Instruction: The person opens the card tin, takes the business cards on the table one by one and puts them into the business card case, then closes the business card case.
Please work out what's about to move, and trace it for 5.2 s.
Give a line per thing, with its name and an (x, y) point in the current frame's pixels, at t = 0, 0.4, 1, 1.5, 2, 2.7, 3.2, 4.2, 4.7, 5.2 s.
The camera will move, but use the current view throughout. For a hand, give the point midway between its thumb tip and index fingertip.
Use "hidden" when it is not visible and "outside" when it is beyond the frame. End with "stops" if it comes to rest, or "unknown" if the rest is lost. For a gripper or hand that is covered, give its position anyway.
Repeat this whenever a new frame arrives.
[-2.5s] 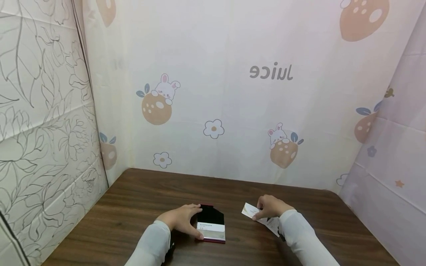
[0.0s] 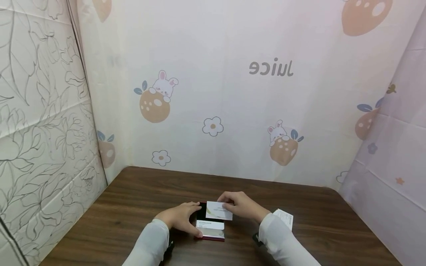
white business card: (219, 211) (211, 216) (209, 219) (209, 223) stops
right hand: (226, 206) (218, 210) (216, 214) (216, 223) (217, 225) (218, 225) (225, 222) (284, 219) (293, 223) (295, 224)

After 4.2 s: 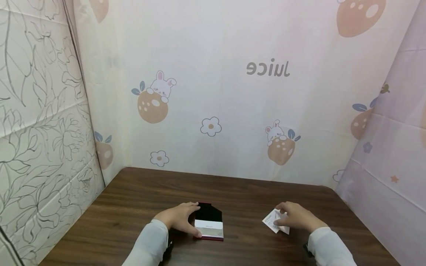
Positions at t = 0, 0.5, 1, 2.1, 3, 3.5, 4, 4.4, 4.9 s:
white business card: (281, 220) (282, 220) (284, 221) (288, 217) (281, 211) (264, 206) (247, 202) (228, 203) (214, 209)
right hand: (282, 218) (291, 222) (292, 223) (295, 212) (287, 202) (277, 202) (257, 199) (238, 200) (225, 206)

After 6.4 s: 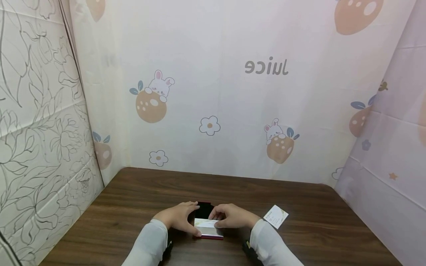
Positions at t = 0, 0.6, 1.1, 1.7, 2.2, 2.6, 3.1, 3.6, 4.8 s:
right hand: (218, 225) (218, 222) (237, 209) (270, 208) (279, 214) (277, 215) (278, 215) (278, 215) (280, 208)

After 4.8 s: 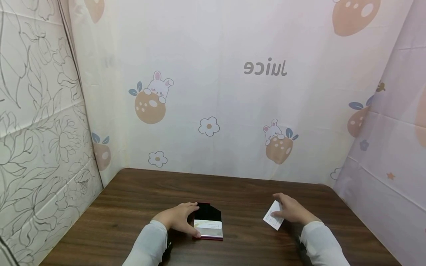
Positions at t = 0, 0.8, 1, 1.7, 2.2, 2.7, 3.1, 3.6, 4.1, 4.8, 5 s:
white business card: (275, 215) (274, 213) (272, 212) (258, 209) (234, 208) (215, 211) (209, 216) (208, 217) (208, 222) stops
right hand: (280, 208) (283, 204) (282, 205) (269, 204) (244, 204) (224, 207) (218, 211) (217, 212) (217, 221) (219, 225) (221, 227)

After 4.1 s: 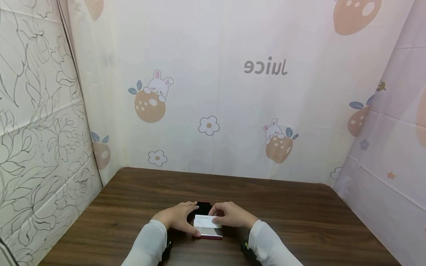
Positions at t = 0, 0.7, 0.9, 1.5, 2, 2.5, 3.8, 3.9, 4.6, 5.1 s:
right hand: (217, 220) (219, 224) (221, 226) (224, 232) (225, 232) (224, 232) (225, 231) (225, 231) (227, 230) (231, 229)

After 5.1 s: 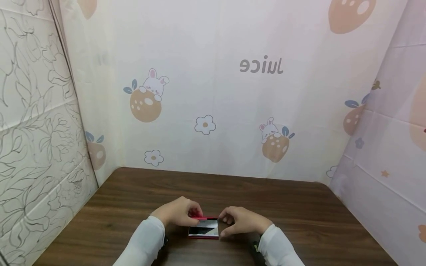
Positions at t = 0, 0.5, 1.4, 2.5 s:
left hand: (206, 222) (205, 231) stops

